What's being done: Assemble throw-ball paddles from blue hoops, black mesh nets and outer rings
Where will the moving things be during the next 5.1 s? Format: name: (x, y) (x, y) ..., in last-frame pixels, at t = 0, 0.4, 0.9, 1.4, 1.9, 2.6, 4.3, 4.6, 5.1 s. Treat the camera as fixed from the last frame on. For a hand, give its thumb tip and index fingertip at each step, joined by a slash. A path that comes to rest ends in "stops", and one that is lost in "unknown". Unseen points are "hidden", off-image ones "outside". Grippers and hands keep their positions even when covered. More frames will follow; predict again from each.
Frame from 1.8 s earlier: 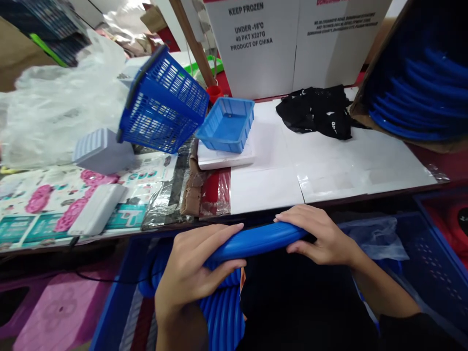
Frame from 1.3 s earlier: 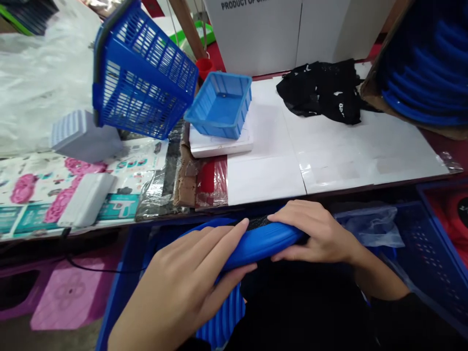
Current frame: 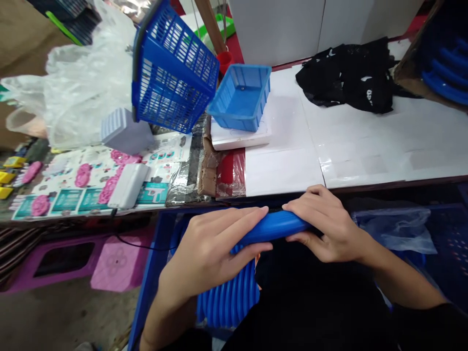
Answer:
blue paddle with black mesh: (271, 228) (273, 227) (281, 228) (282, 228) (282, 221) (261, 231) (281, 182) (338, 154) (338, 146)
left hand: (264, 245)/(268, 213) (231, 237)/(244, 213) (244, 238)/(260, 216) (252, 240)/(269, 219) (254, 230)/(267, 208) (227, 240)/(231, 215) unknown
right hand: (286, 237)/(280, 214) (313, 230)/(304, 208) (323, 228)/(304, 207) (305, 246)/(292, 217) (299, 233)/(296, 209) (310, 239)/(300, 211) (400, 154)/(399, 120) (442, 88)/(410, 93) (427, 158)/(384, 161)

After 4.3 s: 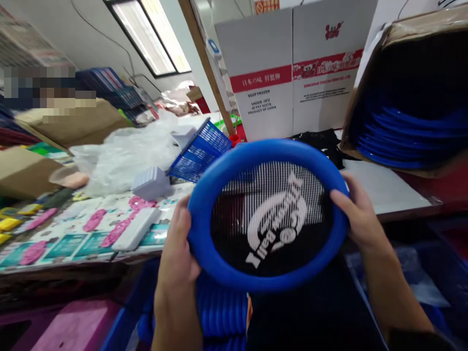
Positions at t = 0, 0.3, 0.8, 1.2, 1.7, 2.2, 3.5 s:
blue paddle with black mesh: (268, 215) (298, 195) (296, 191) (224, 310) outside outside hidden
right hand: (329, 194)/(327, 177) (342, 163)/(332, 163) (349, 196)/(330, 199) (282, 312)/(262, 285) outside outside (375, 278)/(380, 278)

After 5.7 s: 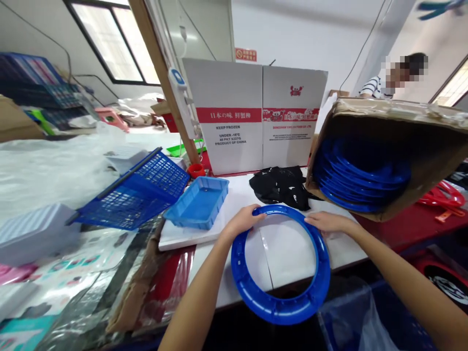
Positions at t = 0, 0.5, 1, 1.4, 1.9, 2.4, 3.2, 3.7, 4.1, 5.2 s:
blue plastic hoop: (281, 263) (278, 262) (278, 268) (278, 268) (278, 263) (272, 241) stops
black mesh net with white logo: (280, 186) (280, 186) (282, 185) (293, 186) (305, 197) (294, 202) (276, 209) (275, 223) (277, 221) (273, 246)
black mesh net: hidden hidden hidden hidden (301, 188) (295, 210) (286, 187) stops
left hand: (267, 213)/(264, 210) (260, 218)/(262, 216) (263, 219)/(266, 220) (264, 219)/(266, 219) (270, 218)/(273, 207) unknown
right hand: (301, 213)/(307, 220) (295, 184)/(292, 186) (300, 174)/(296, 174) (300, 172)/(296, 172) (315, 172)/(311, 174) (285, 212)/(295, 216) (285, 195)/(280, 211) (278, 208)/(274, 197) (291, 216)/(277, 205) (274, 215)/(272, 212)

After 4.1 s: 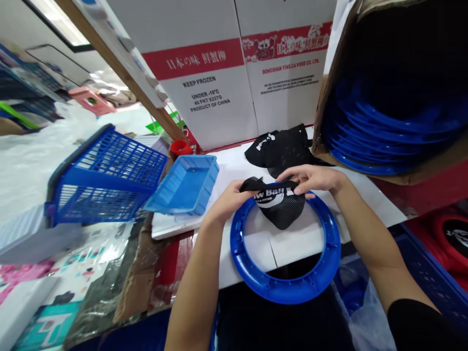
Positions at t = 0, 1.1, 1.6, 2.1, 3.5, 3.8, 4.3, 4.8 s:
black mesh net with white logo: (276, 201) (269, 241) (267, 247) (277, 226) (273, 226) (276, 226) (273, 223) (272, 220)
left hand: (265, 190)/(263, 191) (273, 206)/(280, 213) (267, 210)/(281, 196) (268, 221)/(273, 199) (281, 239)/(276, 229) (276, 208)/(271, 205) (262, 189)/(264, 188) (258, 185)/(263, 185)
right hand: (294, 194)/(276, 182) (275, 191)/(273, 187) (293, 196)/(303, 198) (277, 205)/(283, 208) (271, 187)/(269, 191) (272, 188)/(271, 192) (271, 184)/(266, 188) (269, 183)/(264, 185)

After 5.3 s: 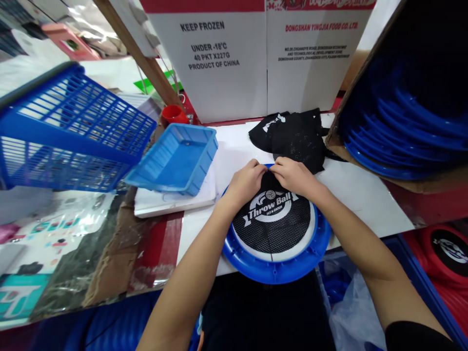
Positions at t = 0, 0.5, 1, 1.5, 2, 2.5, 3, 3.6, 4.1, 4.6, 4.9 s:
blue plastic hoop: (275, 222) (275, 222) (275, 222) (272, 225) (272, 224) (274, 221) (276, 225) (277, 263) (281, 264) (278, 264) (277, 266)
black mesh net with white logo: (271, 211) (272, 211) (272, 208) (272, 215) (273, 218) (274, 218) (276, 219) (277, 246) (277, 239) stops
left hand: (263, 171)/(268, 171) (261, 170)/(266, 172) (277, 244)/(282, 241) (282, 256)/(287, 251) (273, 268)/(284, 271) (268, 266)/(285, 268) (272, 269)/(283, 268) outside/(331, 325) (267, 213)/(266, 208) (263, 203)/(263, 205) (262, 200)/(269, 203)
right hand: (275, 171)/(270, 174) (279, 172)/(272, 175) (298, 250)/(288, 243) (291, 248)/(282, 249) (299, 261)/(293, 268) (303, 263)/(294, 272) (308, 255)/(300, 260) (295, 205)/(283, 207) (273, 209)/(269, 213) (273, 205)/(270, 207) (274, 198)/(275, 200)

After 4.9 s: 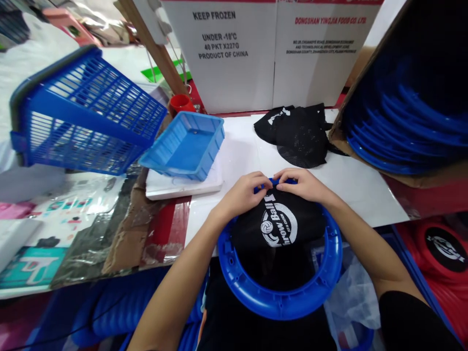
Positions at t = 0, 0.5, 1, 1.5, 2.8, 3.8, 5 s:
blue plastic hoop: (279, 248) (280, 247) (280, 244) (282, 221) (279, 204) stops
black mesh net with white logo: (278, 222) (278, 221) (279, 219) (279, 213) (278, 197) (280, 201) (281, 200)
left hand: (266, 188)/(273, 191) (265, 189)/(276, 188) (273, 193)/(273, 190) (268, 176)/(272, 170) (288, 220)/(290, 227) (305, 242)/(303, 236) (299, 246)/(301, 248)
right hand: (278, 186)/(279, 189) (278, 183)/(279, 187) (282, 182)/(284, 184) (294, 205)/(287, 202) (298, 225)/(295, 215) (305, 232)/(298, 236) (308, 242)/(306, 250)

